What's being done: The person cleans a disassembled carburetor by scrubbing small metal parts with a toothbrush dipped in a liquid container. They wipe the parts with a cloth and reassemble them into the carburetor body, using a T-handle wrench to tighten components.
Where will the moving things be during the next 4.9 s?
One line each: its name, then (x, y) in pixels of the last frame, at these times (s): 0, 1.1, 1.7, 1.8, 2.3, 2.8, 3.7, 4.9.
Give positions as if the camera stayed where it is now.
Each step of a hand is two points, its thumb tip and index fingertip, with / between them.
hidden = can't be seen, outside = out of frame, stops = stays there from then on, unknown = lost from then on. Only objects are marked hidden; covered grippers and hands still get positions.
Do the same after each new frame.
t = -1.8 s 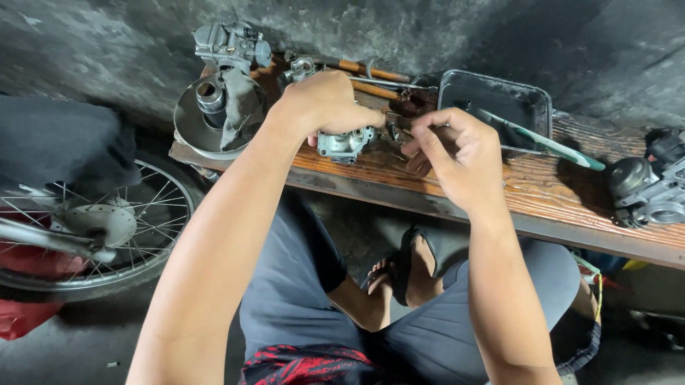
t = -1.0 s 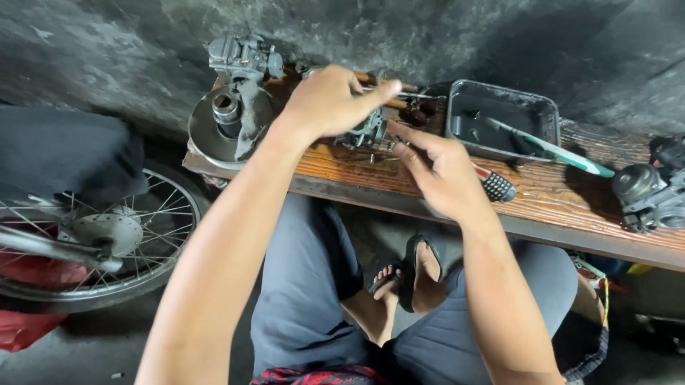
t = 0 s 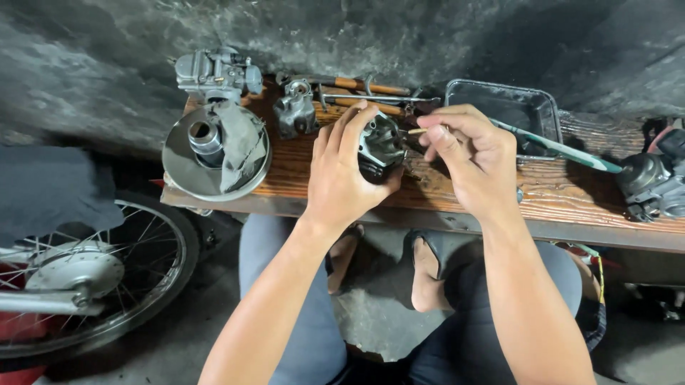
brass jet tube: (417, 130) (406, 127) (409, 125) (409, 126) (396, 130) hidden hidden hidden
right hand: (433, 125)/(422, 121) (417, 122)/(406, 119) (398, 125)/(394, 124) (396, 125)/(391, 122) (402, 125)/(395, 120) (403, 119)/(416, 137) (395, 133)/(409, 139) (405, 129)/(419, 152)

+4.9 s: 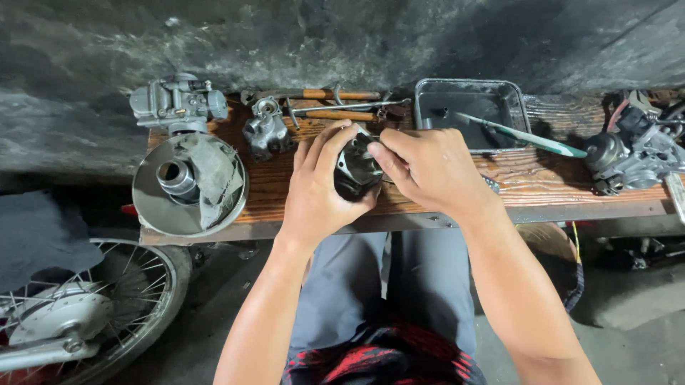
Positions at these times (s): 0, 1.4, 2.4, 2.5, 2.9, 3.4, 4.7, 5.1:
open silver carburetor body: (358, 165) (340, 154) (331, 149) stops
thin brass needle screw: hidden hidden (402, 178) (409, 179) (433, 186) (463, 168) (477, 129) (470, 128)
green and white toothbrush: (524, 136) (524, 136) (524, 136) (524, 136) (524, 136) (524, 136) (537, 133) (538, 141)
left hand: (374, 188)/(357, 128) (374, 175)/(321, 119) (375, 163)/(322, 128) (372, 168)/(316, 136) (437, 207)/(438, 182) (460, 164)/(461, 154) (477, 129)/(477, 121) (475, 129)/(474, 120)
right hand: (381, 145)/(398, 165) (437, 185)/(434, 184) (417, 184)/(413, 181) (426, 184)/(422, 183) (442, 184)/(434, 190) (514, 140)/(506, 138) (550, 136)/(552, 138) (549, 140)/(556, 143)

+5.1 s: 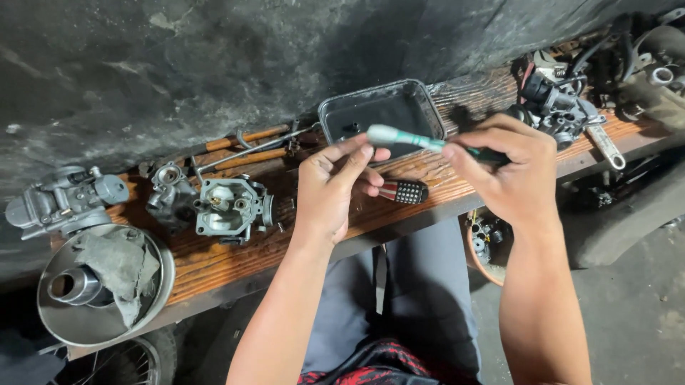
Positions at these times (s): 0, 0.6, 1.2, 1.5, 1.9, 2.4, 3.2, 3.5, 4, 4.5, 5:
thin brass needle screw: (369, 145) (371, 138) (373, 131) (372, 130) (373, 127) (372, 123) (369, 123) (364, 116) (368, 117) (372, 118) (398, 130)
green and white toothbrush: (433, 144) (424, 140) (430, 136) (433, 133) (428, 137) (426, 140) (436, 137) (434, 140) (425, 143) (425, 129) (415, 127)
left hand: (370, 147)/(372, 135) (371, 145)/(371, 136) (369, 138)/(364, 140) (364, 136)/(361, 141) (367, 135)/(362, 144) (371, 131)/(363, 143) (365, 125)/(359, 133) (359, 123)/(352, 124) (361, 119)/(353, 124) (379, 123)/(366, 109) (394, 124)/(388, 116)
right hand: (443, 141)/(450, 142) (433, 142)/(442, 139) (441, 142)/(447, 141) (445, 138)/(453, 137) (438, 140)/(445, 135) (439, 146)/(445, 145) (450, 142)/(455, 147) (452, 145)/(451, 150) (436, 151)/(442, 155) (428, 131)/(429, 125) (404, 136)/(409, 129)

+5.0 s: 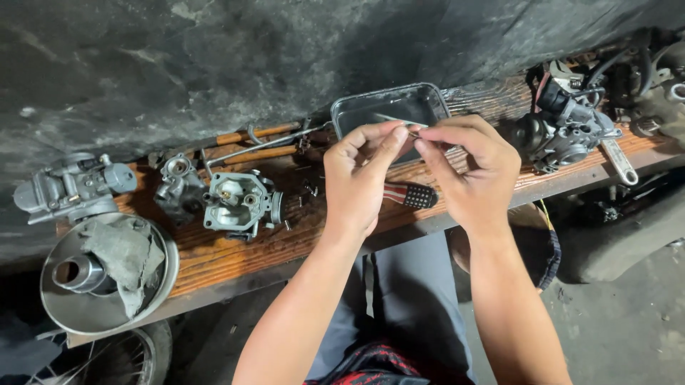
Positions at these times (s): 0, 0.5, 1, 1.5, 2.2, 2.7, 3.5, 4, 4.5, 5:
thin brass needle screw: (412, 134) (423, 165) (325, 214) (184, 284) (140, 282) (102, 280) (40, 313) hidden hidden hidden
gray cloth rag: (124, 260) (124, 260) (124, 260) (124, 260) (115, 278) (91, 339) (154, 252) (149, 248) (154, 245) (170, 248)
left hand: (409, 128)/(403, 119) (384, 138)/(383, 104) (375, 167)/(366, 127) (137, 267)/(61, 252) (92, 317)/(110, 332) (102, 329)/(54, 345) (22, 333)/(29, 315) (95, 308)/(97, 299) (86, 301)/(84, 295) (92, 303)/(97, 296)
right hand: (418, 140)/(424, 133) (396, 153)/(401, 155) (397, 175)/(389, 174) (197, 279)/(195, 274) (114, 290)/(123, 278) (113, 276)/(122, 265) (144, 244)/(137, 241) (140, 271)/(131, 253) (139, 284)/(130, 262) (141, 286)/(128, 255)

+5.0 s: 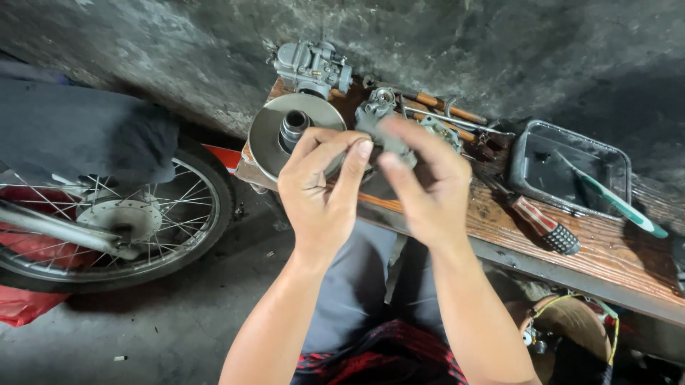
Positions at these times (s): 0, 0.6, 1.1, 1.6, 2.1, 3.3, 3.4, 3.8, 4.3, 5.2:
open silver carburetor body: (441, 133) (441, 133) (441, 133) (441, 133) (441, 133) (441, 133) (445, 139) (449, 139) (453, 150) (449, 154)
thin brass needle screw: hidden (348, 135) (371, 127) (385, 125) hidden (473, 157) (472, 155) (488, 157) (482, 163) (470, 151)
gray cloth rag: (387, 144) (377, 172) (373, 173) (346, 146) (362, 130) (319, 140) stops
left hand: (368, 141)/(371, 139) (329, 133)/(337, 133) (381, 158)/(349, 123) (321, 133)/(318, 127) (353, 150)/(339, 146) (455, 174)/(413, 97) (453, 169)/(427, 107) (460, 174)/(433, 119) (448, 177)/(428, 139) (454, 185)/(425, 131)
right hand: (386, 153)/(388, 127) (398, 131)/(379, 118) (386, 133)/(377, 126) (390, 133)/(381, 128) (358, 147)/(357, 143) (486, 167)/(485, 158) (487, 160)/(481, 152) (503, 163)/(496, 159) (495, 169)/(489, 164) (486, 152)/(478, 151)

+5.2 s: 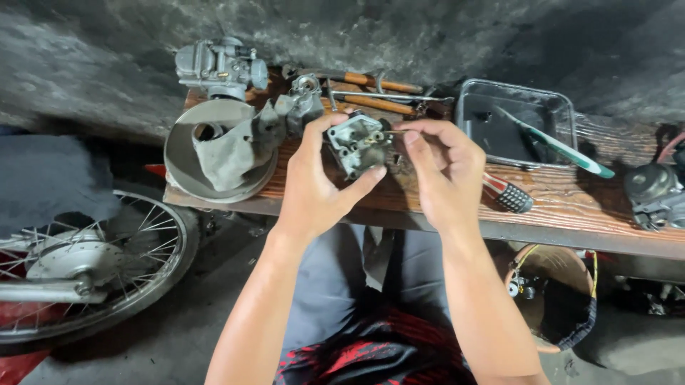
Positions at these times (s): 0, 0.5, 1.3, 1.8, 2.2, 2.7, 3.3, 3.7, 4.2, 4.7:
open silver carburetor body: (359, 145) (364, 139) (352, 146) (355, 143) (352, 145) stops
thin brass needle screw: (394, 132) (400, 129) (376, 165) (373, 172) (382, 161) (366, 160) (359, 157) (359, 158) (358, 159) hidden
left hand: (382, 172)/(342, 120) (385, 175)/(340, 121) (380, 169)/(345, 126) (375, 169)/(341, 126) (375, 166)/(343, 126) (369, 165)/(340, 124) (361, 170)/(341, 125) stops
right hand: (409, 131)/(402, 130) (416, 132)/(407, 129) (388, 172)/(384, 161) (382, 177)/(385, 171) (393, 167)/(394, 158) (377, 165)/(379, 158) (363, 162)/(364, 154) (368, 163)/(367, 159) (367, 161)/(365, 156) (364, 155)/(370, 183)

